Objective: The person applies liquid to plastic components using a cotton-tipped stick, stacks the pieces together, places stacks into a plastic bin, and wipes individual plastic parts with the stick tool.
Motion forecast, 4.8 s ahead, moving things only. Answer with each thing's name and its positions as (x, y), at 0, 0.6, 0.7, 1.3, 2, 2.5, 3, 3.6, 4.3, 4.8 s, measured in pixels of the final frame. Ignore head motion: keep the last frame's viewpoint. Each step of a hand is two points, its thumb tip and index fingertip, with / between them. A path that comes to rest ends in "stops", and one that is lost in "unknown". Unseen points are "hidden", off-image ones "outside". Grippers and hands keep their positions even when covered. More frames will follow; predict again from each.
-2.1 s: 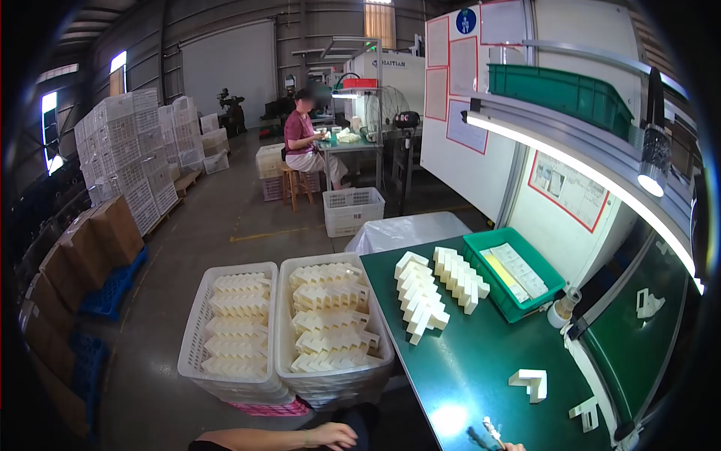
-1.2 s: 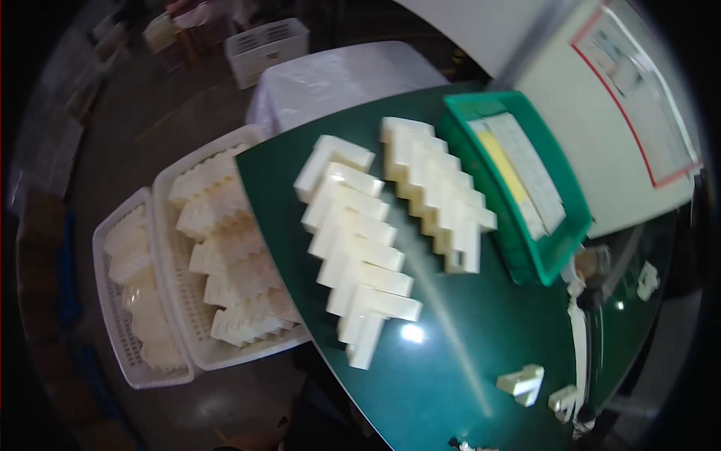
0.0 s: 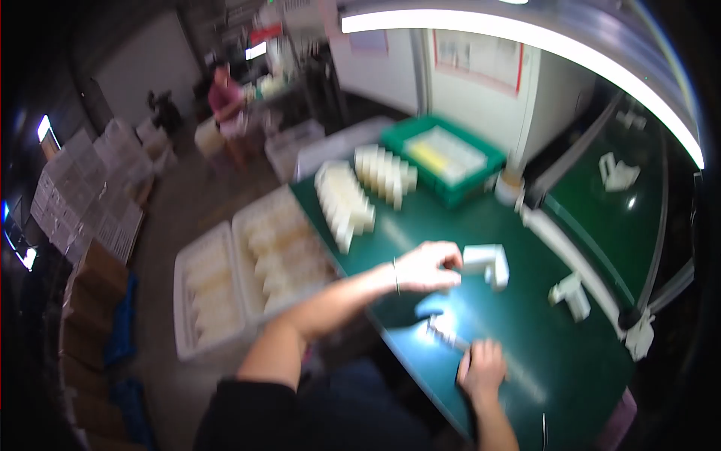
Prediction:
cotton-tipped wooden stick: (453, 339) (455, 343) (455, 344) (473, 331) (521, 284) (518, 281) (509, 277) (504, 283) (528, 279) (517, 286)
white L-shaped plastic part: (489, 260) (496, 265) (495, 266) (487, 248) (481, 254) (477, 258) (482, 253) (485, 269) (485, 280) (487, 284)
left hand: (455, 283)/(455, 268) (490, 272)/(477, 266) (488, 266)/(478, 260) (467, 239)/(489, 243) unknown
right hand: (468, 353)/(474, 352) (468, 358)/(471, 353) (467, 352)/(471, 347) (488, 341)/(490, 336) (520, 295)/(520, 296) (519, 295)/(519, 291) (510, 293)/(512, 289) (512, 298)/(507, 299) (524, 300)/(521, 298) (519, 303)/(517, 302)

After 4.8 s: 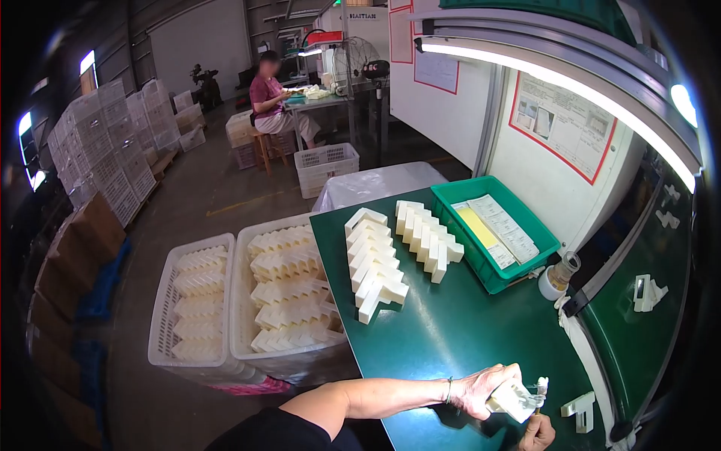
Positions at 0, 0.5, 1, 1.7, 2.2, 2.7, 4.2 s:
cotton-tipped wooden stick: (540, 399) (535, 392) (529, 401) (501, 404) (549, 395) (544, 396) (558, 400)
white L-shaped plastic part: (515, 399) (514, 413) (503, 399) (507, 377) (506, 378) (496, 371) (498, 356)
left hand: (487, 412)/(515, 385) (497, 415)/(519, 393) (489, 402)/(517, 381) (500, 399)/(514, 367) (510, 371)/(529, 371) (505, 339)/(536, 367) (498, 327)/(529, 351)
right hand: (537, 417)/(533, 415) (536, 413)/(530, 414) (535, 413)/(532, 417) (510, 417)/(509, 417) (546, 410)/(540, 410) (540, 410)/(536, 413) (547, 416)/(534, 417)

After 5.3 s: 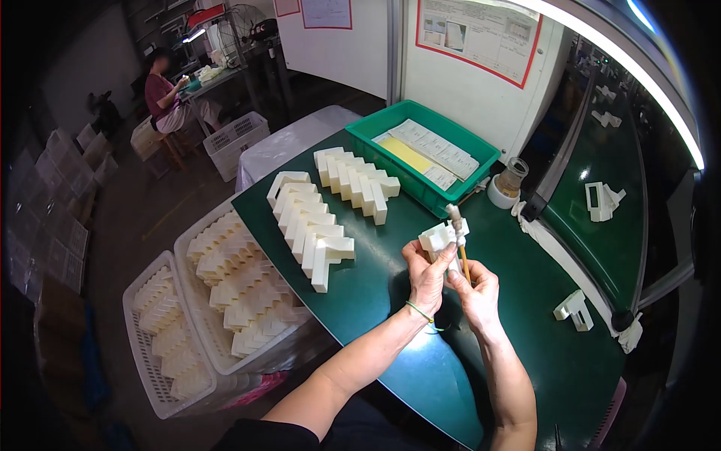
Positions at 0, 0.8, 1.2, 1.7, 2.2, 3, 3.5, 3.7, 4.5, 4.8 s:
cotton-tipped wooden stick: (461, 239) (331, 253) (402, 264) (426, 273) (576, 270) (539, 309) (543, 295) (550, 295) (547, 287) (537, 284)
white L-shaped plastic part: (442, 244) (340, 267) stops
white L-shaped plastic part: (575, 309) (575, 309) (575, 309) (575, 309) (575, 309) (552, 307) (537, 298) (524, 312) (501, 284) (499, 286)
left hand: (448, 245)/(426, 238) (344, 333)/(314, 307) (337, 308)/(311, 292) (348, 315)/(321, 302) (497, 306)/(499, 296) (493, 300)/(492, 298) (500, 298)/(499, 287) (501, 290)/(514, 294) (477, 264)/(508, 270) (473, 267)/(505, 273)
right hand: (449, 274)/(450, 265) (329, 283)/(331, 281) (395, 299)/(396, 292) (428, 310)/(431, 315) (576, 283)/(588, 282) (546, 327)/(557, 309) (533, 314)/(529, 308) (531, 317)/(516, 311) (537, 306)/(521, 300) (541, 303)/(524, 300)

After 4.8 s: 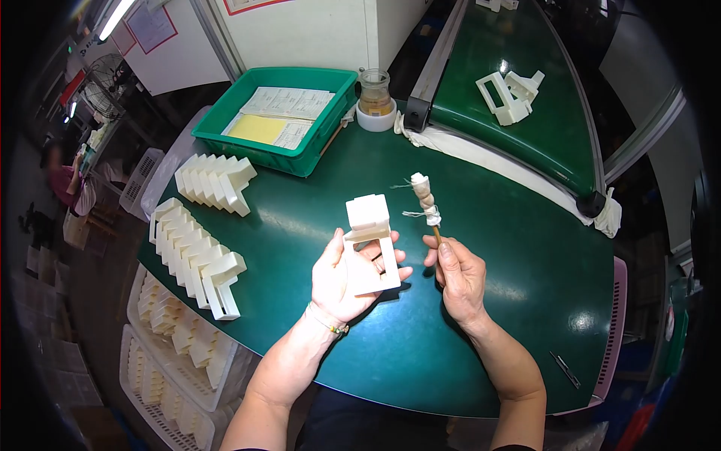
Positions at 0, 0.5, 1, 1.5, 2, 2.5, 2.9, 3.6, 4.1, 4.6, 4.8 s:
cotton-tipped wooden stick: (433, 218) (439, 215) (403, 244) (420, 225) (405, 225) (265, 262) (215, 286) (446, 172) (375, 230) (439, 167) (442, 159)
white L-shaped plastic part: (372, 242) (375, 244) (379, 234) (376, 243) (357, 236) (266, 287) (226, 300) (229, 295) stops
white L-shaped plastic part: (502, 100) (502, 100) (502, 100) (502, 100) (502, 100) (502, 100) (502, 100) (426, 209) (387, 252) (355, 246) (347, 251)
left hand: (334, 229)/(381, 220) (337, 228)/(381, 218) (395, 266)/(364, 224) (375, 269)/(357, 229) (380, 257)/(357, 218) (275, 315)/(237, 296) (271, 365)/(235, 353) (382, 246)/(375, 235) (373, 252)/(347, 209) (318, 229)/(368, 213) (306, 225)/(377, 211)
right hand: (444, 243)/(424, 243) (447, 243)/(433, 240) (423, 261)/(420, 259) (437, 245)/(437, 246) (410, 261)/(408, 256) (277, 307)/(282, 307) (230, 311)/(239, 316) (433, 214)/(455, 191) (408, 260)/(402, 239) (443, 207)/(450, 194) (453, 195)/(450, 188)

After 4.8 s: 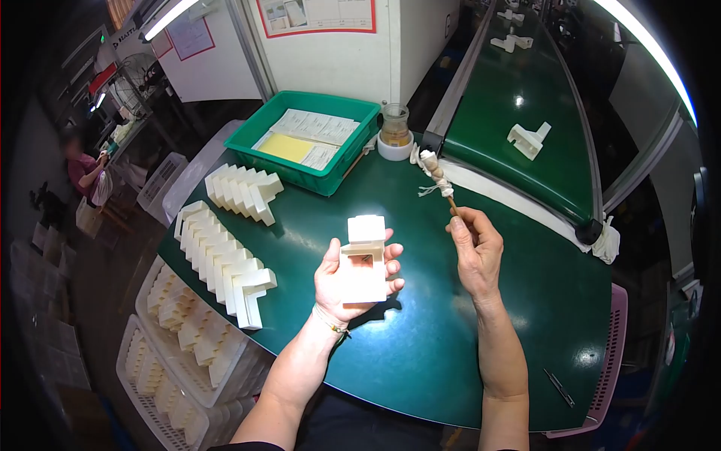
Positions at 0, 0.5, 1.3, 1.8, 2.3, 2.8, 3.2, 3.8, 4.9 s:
cotton-tipped wooden stick: (446, 189) (436, 196) (416, 210) (403, 230) (409, 226) (415, 220) (398, 233) (410, 218) (421, 211)
white L-shaped plastic part: (364, 258) (361, 258) (367, 246) (350, 246) (356, 247) (380, 253) (373, 252) (363, 248) (356, 257)
left hand: (332, 235)/(390, 230) (328, 235)/(389, 227) (366, 264)/(368, 231) (368, 268)/(337, 239) (364, 273)/(349, 234) (378, 277)/(367, 242) (372, 270)/(356, 239) (371, 270)/(348, 238) (320, 244)/(364, 221)
right hand: (453, 219)/(452, 214) (444, 222)/(444, 218) (427, 234)/(428, 232) (416, 241)/(423, 250) (425, 237)/(431, 246) (429, 235)/(436, 247) (415, 244)/(423, 256) (421, 235)/(427, 248) (432, 227)/(428, 242)

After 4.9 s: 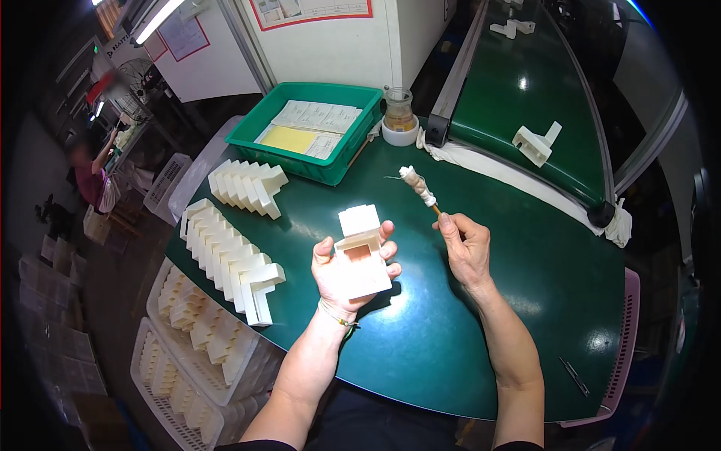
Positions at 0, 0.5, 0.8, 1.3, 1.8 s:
cotton-tipped wooden stick: (429, 198) (397, 227) (341, 226) (290, 182) (283, 185)
white L-shaped plastic part: (362, 250) (361, 244) (337, 224) (286, 200) (282, 198)
left hand: (325, 238)/(369, 212) (333, 235)/(362, 212) (319, 232)/(323, 214) (315, 231)/(290, 223) (311, 231)/(286, 223)
right hand: (440, 215)/(437, 230) (395, 260)/(399, 255) (347, 254)/(351, 249) (298, 206)/(299, 216) (288, 200)/(293, 205)

